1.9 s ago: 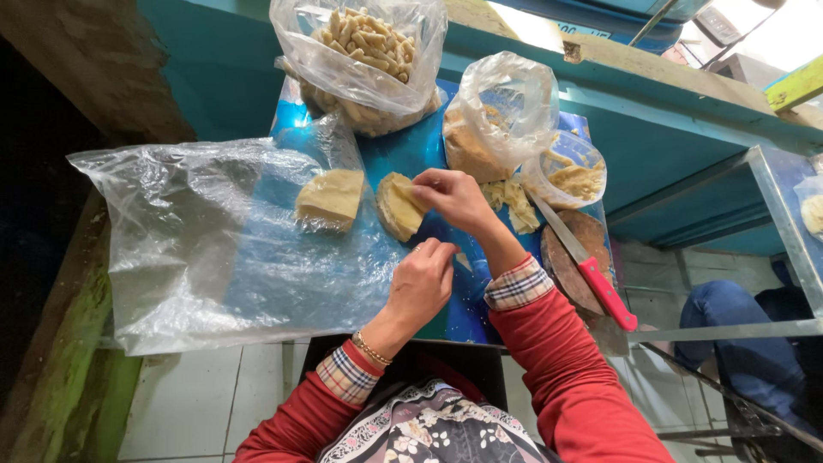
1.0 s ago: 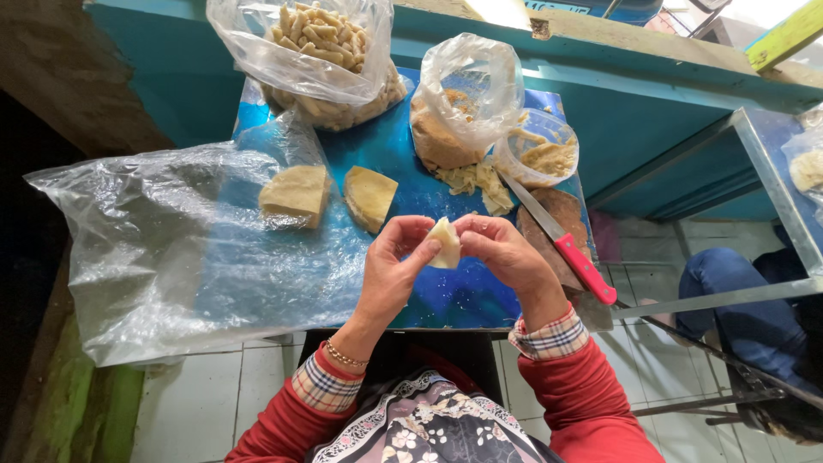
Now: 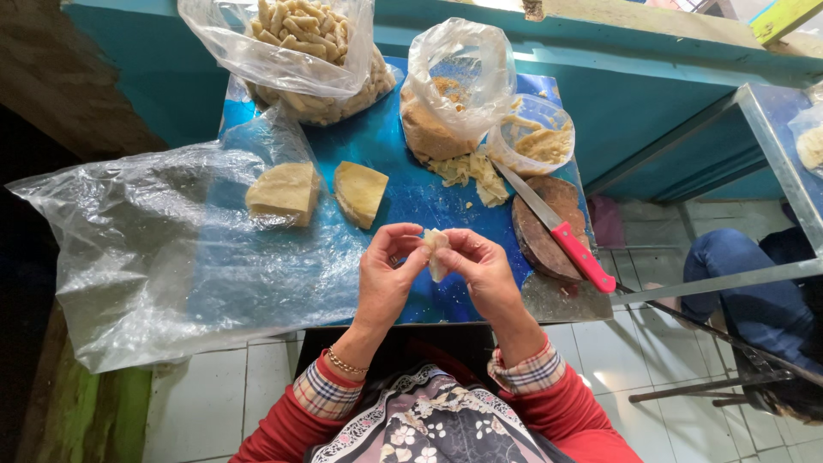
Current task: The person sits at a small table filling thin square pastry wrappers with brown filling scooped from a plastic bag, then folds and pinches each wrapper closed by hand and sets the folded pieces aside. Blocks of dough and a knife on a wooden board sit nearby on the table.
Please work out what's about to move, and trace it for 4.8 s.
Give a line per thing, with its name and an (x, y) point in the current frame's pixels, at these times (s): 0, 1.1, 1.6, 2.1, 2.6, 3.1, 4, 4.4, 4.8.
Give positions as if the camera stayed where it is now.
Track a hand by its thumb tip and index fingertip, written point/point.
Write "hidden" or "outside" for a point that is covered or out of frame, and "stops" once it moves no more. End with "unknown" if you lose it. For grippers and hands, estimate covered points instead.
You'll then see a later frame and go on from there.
thin pale pastry wrapper: (436, 253) (445, 259) (426, 235) (436, 230) stops
left hand: (424, 249)/(418, 235) (427, 262)/(421, 246) (418, 262)/(416, 262) (421, 258)/(414, 262) (424, 255)/(417, 254) (425, 257)/(429, 242) stops
right hand: (448, 250)/(442, 238) (452, 254)/(452, 239) (435, 244)/(434, 224) (521, 197)/(529, 171) (547, 173)/(544, 158) (514, 189)/(498, 177) (514, 172)/(540, 140) (478, 94)/(483, 91) (460, 103)/(466, 98)

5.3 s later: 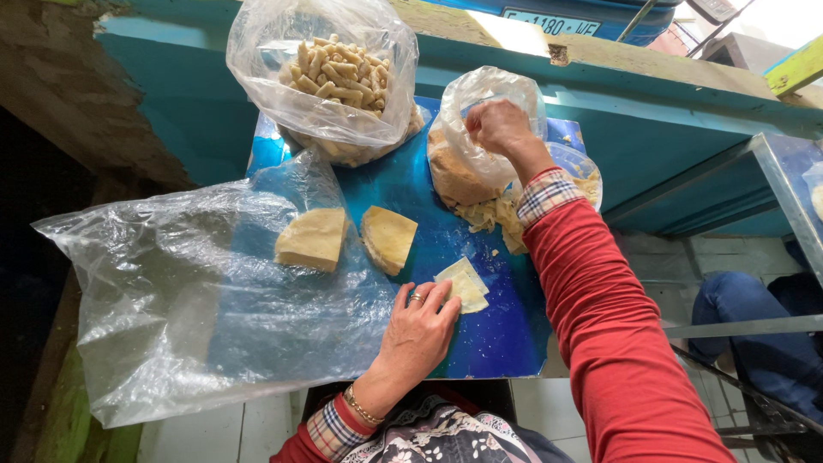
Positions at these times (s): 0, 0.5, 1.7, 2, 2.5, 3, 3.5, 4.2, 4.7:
small pale plastic spoon: hidden (510, 140) (478, 284) (508, 191) (507, 174) (507, 157) (507, 157) hidden hidden
left hand: (452, 316)/(453, 300) (449, 308)/(453, 291) (443, 314)/(461, 290) (436, 301)/(435, 288) (441, 299)/(431, 292) (439, 296)/(434, 292) (439, 296)/(433, 295) (448, 305)/(447, 305) (450, 286)/(446, 289)
right hand: (479, 130)/(473, 129) (523, 143)/(520, 141) (490, 278)/(488, 272) (528, 188)/(522, 184) (502, 189)/(501, 191) (472, 301)/(480, 293) (468, 310)/(475, 292) (459, 310)/(459, 295) (460, 290)/(464, 285)

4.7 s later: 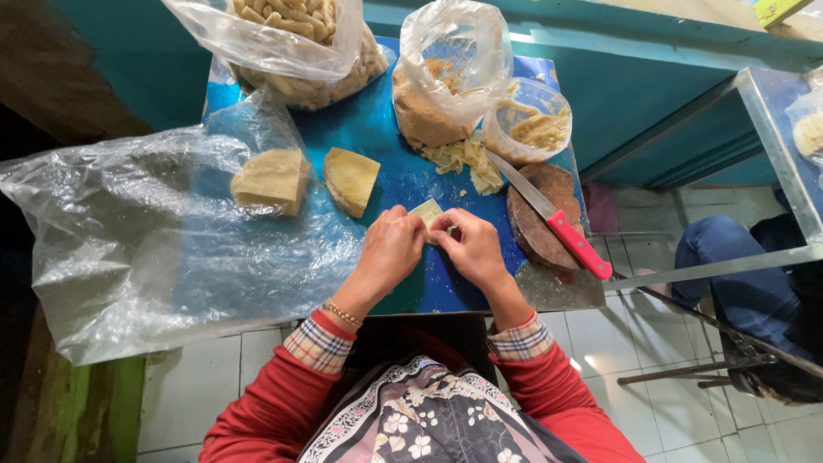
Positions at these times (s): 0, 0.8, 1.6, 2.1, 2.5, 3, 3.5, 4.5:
thin pale pastry wrapper: (427, 216) (428, 214) (429, 213) (429, 210) (430, 208) (452, 182) outside hidden
left hand: (422, 230)/(418, 234) (419, 217)/(415, 218) (421, 213)/(417, 213) (421, 215)/(422, 213) (423, 208)/(422, 206) (416, 217)/(420, 209) (416, 223)/(422, 215) (414, 221)/(413, 209)
right hand: (431, 233)/(436, 229) (432, 228)/(437, 222) (430, 232)/(431, 224) (435, 223)/(435, 217) (438, 225)/(429, 206) (460, 180)/(458, 171) outside (522, 98)/(515, 103)

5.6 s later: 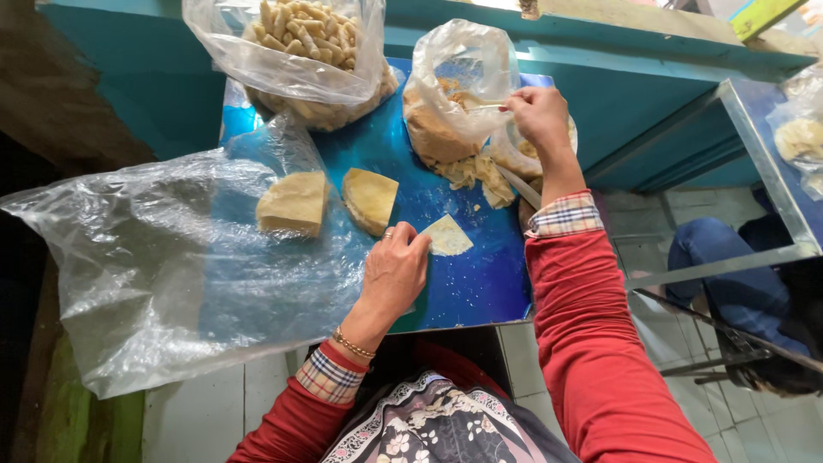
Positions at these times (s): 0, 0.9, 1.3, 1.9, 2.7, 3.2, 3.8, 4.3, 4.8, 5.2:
small pale plastic spoon: (480, 102) (464, 230) (467, 231) (498, 104) (470, 106) stops
left hand: (424, 250)/(425, 245) (429, 251)/(446, 233) (430, 252)/(445, 234) (417, 239)/(422, 226) (417, 232)/(412, 231) (425, 232)/(419, 230) (432, 241)/(430, 229) stops
right hand: (508, 103)/(504, 105) (495, 234)/(493, 230) (500, 237)/(498, 231) (532, 120)/(529, 117) (462, 239)/(469, 234) (461, 236)/(469, 234) (459, 240)/(466, 236) (459, 241)/(466, 236) (448, 250)/(455, 230) (442, 243)/(441, 234)

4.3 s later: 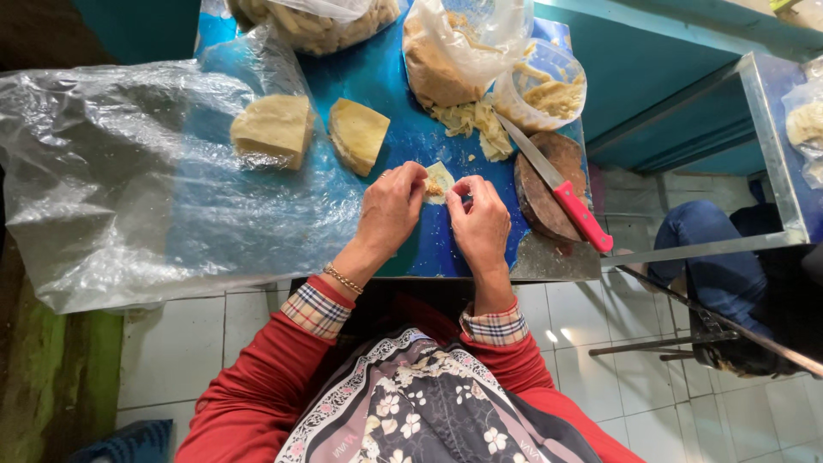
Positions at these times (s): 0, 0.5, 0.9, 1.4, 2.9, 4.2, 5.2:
left hand: (423, 184)/(420, 177) (422, 187)/(422, 179) (420, 190)/(420, 175) (425, 176)/(421, 178) (429, 211)/(433, 203) (423, 203)/(430, 192) (387, 179)/(394, 167)
right hand: (448, 194)/(456, 189) (436, 201)/(445, 181) (431, 194)/(430, 185) (431, 193)/(436, 185) (438, 203)/(444, 195) (441, 211)/(441, 189) (372, 70)/(378, 59)

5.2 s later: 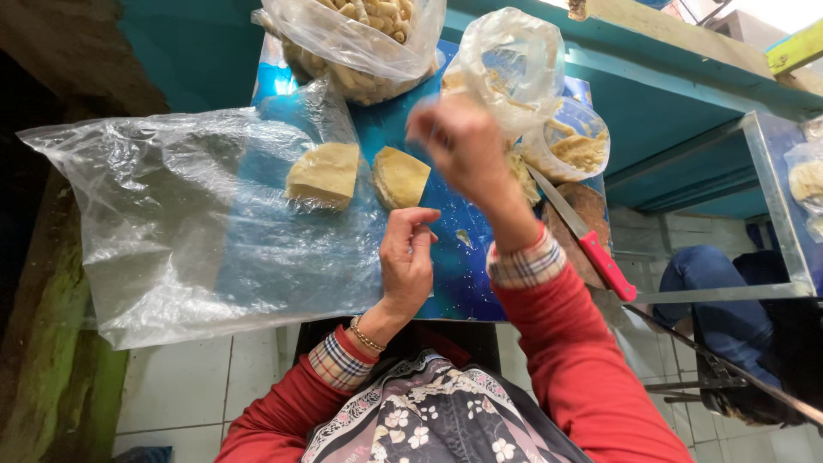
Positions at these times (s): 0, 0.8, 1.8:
thin pale pastry wrapper: (404, 175) (452, 139) (452, 213)
bunch of pastry wrappers: (400, 180) (398, 170) (405, 228)
left hand: (422, 226)/(431, 214) (416, 217)/(409, 185) (389, 230)/(397, 225)
right hand: (416, 127)/(422, 116) (468, 134)/(459, 127) (478, 230)/(459, 220)

